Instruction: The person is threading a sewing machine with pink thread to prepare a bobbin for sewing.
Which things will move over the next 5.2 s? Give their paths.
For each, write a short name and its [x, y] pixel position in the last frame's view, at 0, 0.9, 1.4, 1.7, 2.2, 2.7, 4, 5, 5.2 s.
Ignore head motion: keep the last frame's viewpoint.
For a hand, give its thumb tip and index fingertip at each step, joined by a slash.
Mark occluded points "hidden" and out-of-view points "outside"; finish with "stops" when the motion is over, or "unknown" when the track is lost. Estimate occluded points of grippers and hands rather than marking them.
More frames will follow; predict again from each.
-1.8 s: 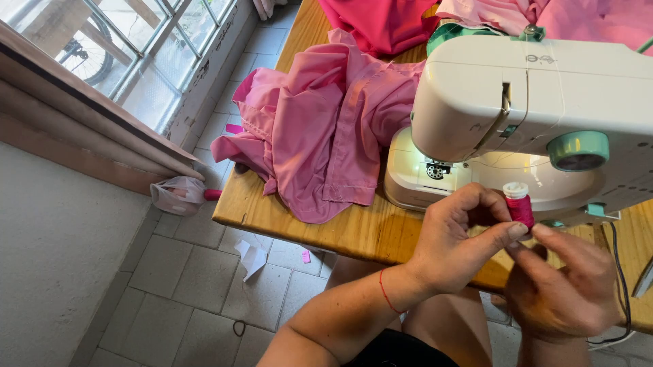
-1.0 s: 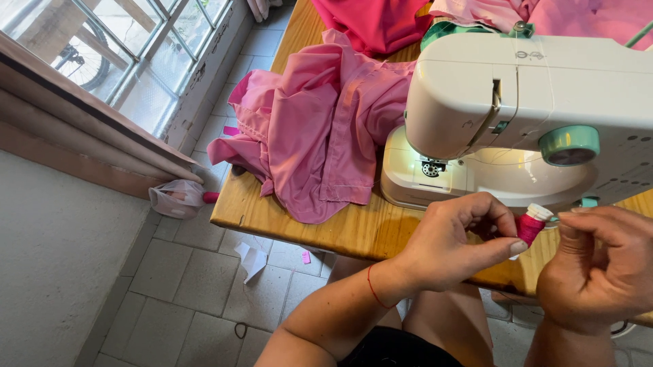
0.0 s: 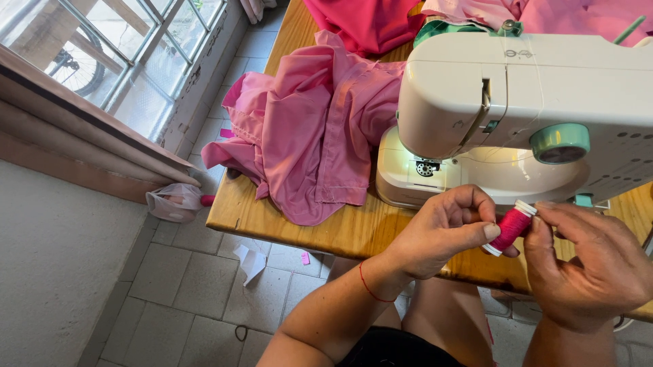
spool of bright pink thread: [509, 228] [515, 225] [517, 218] [517, 218] [514, 215] [511, 214] [534, 219] [527, 229] [525, 222]
left hand: [499, 230]/[488, 223] [499, 228]/[520, 206] [503, 227]/[513, 194] [503, 228]/[513, 199] [505, 230]/[510, 201] [509, 233]/[507, 189] [513, 230]/[513, 208] [518, 249]/[509, 192] [519, 240]/[518, 211]
right hand: [543, 213]/[546, 206] [537, 214]/[550, 209] [548, 227]/[558, 222] [542, 211]/[555, 209] [531, 214]/[544, 216] [533, 212]/[547, 214] [556, 224]/[572, 204] [554, 220]/[560, 213] [554, 220]/[560, 207]

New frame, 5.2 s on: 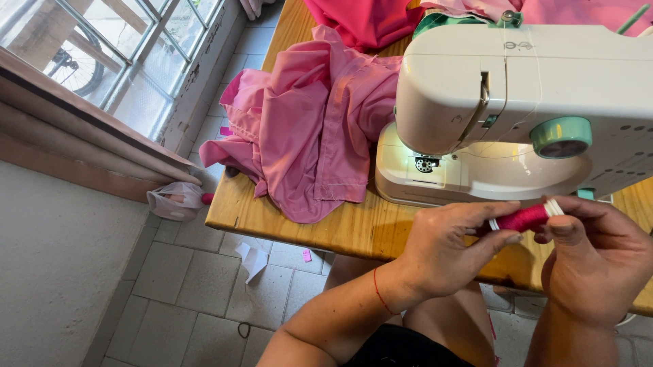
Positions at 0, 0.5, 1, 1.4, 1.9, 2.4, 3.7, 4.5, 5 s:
spool of bright pink thread: [525, 217] [519, 210] [519, 213] [514, 214] [511, 221] [498, 219] [521, 205] [558, 228] [618, 199]
left hand: [519, 235]/[518, 206] [514, 233]/[507, 197] [512, 230]/[510, 200] [516, 224]/[514, 202] [514, 230]/[512, 208] [506, 227]/[509, 206] [513, 222]/[507, 227] [446, 183]/[444, 192] [476, 212]/[483, 197]
right hand: [555, 215]/[560, 202] [533, 214]/[541, 218] [574, 226]/[595, 188] [531, 218]/[541, 202] [545, 210]/[534, 227] [510, 225]/[529, 215] [523, 226]/[553, 214] [561, 234]/[590, 218] [641, 225]/outside

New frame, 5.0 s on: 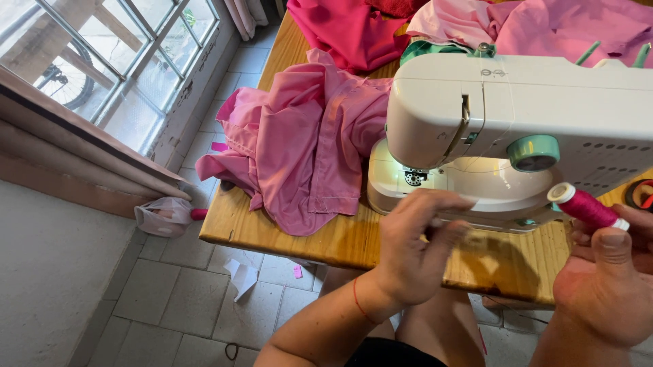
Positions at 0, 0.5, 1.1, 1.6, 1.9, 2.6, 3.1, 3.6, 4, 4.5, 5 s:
spool of bright pink thread: [589, 209] [558, 211] [549, 252] [562, 240] [587, 241] [586, 209] [558, 225] [549, 220] [528, 234] [510, 224] [500, 217]
left hand: [463, 220]/[468, 206] [523, 261]/[532, 257] [455, 189]/[456, 191] [428, 207]/[429, 214] [418, 206]/[416, 216] [465, 333]/[461, 331] [403, 286]/[406, 287] outside/[445, 359] [512, 259]/[521, 209] [496, 242]/[499, 208] [479, 229]/[488, 205]
right hand: [610, 232]/[624, 214] [564, 229]/[603, 219] [572, 259]/[598, 247] [591, 248]/[597, 231] [629, 257]/[621, 238] [617, 226]/[614, 228] [575, 241]/[605, 225] [558, 236]/[596, 225] [543, 243]/[569, 231] [513, 237]/[526, 227] [534, 247]/[536, 244]

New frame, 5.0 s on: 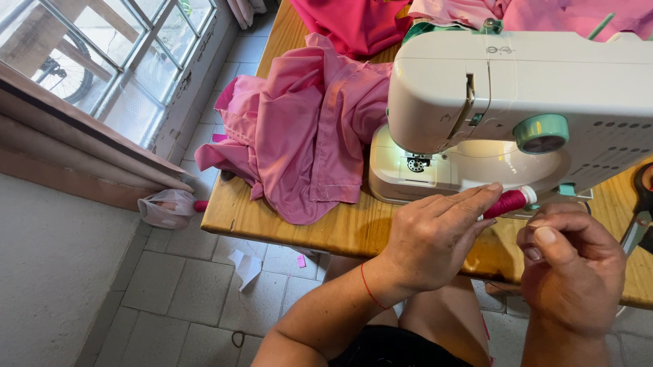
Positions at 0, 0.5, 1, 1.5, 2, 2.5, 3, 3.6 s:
left hand: [485, 216]/[495, 191] [497, 222]/[498, 193] [494, 221]/[494, 192] [486, 220]/[502, 196] [494, 221]/[489, 189] [491, 224]/[485, 186] [486, 220]/[481, 182] [493, 223]/[488, 187]
right hand: [542, 234]/[543, 231] [512, 218]/[522, 214] [518, 219]/[525, 212] [522, 215]/[529, 215] [514, 219]/[519, 204] [501, 221]/[500, 211] [514, 226]/[511, 223] [516, 219]/[521, 212]

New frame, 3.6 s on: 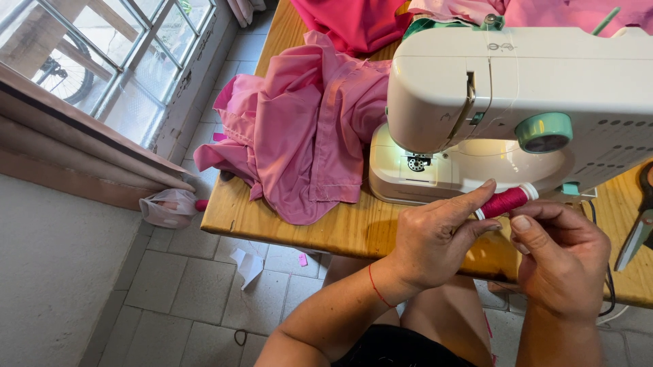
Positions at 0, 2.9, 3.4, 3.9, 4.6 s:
spool of bright pink thread: [505, 202] outside [624, 15] [639, 11] [639, 11]
left hand: [495, 223]/[490, 186] [568, 240]/[546, 128] [573, 218]/[599, 226] [560, 250]/[587, 261] [487, 159]/[462, 165]
right hand: [518, 218]/[523, 210] outside outside [580, 192]/[530, 189] [530, 198]/[527, 184]

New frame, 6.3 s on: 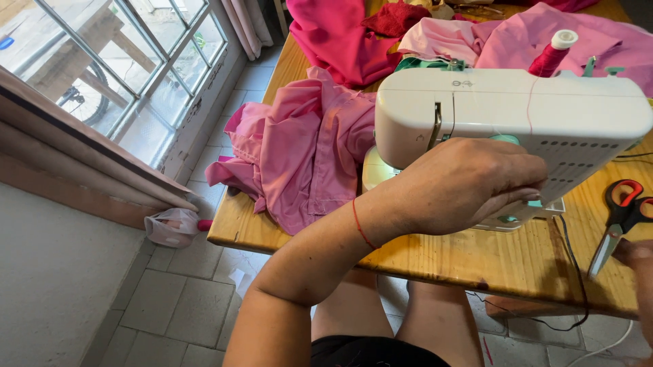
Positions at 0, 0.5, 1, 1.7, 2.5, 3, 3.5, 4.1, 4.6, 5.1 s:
left hand: [535, 192]/[518, 191] [553, 173]/[535, 176] [582, 86]/[611, 97] [548, 121]/[567, 118] [569, 88]/[565, 93] [564, 74]/[554, 88] [550, 76]/[540, 85] [552, 82]/[548, 86] [526, 74]/[515, 81] [510, 158]/[510, 162]

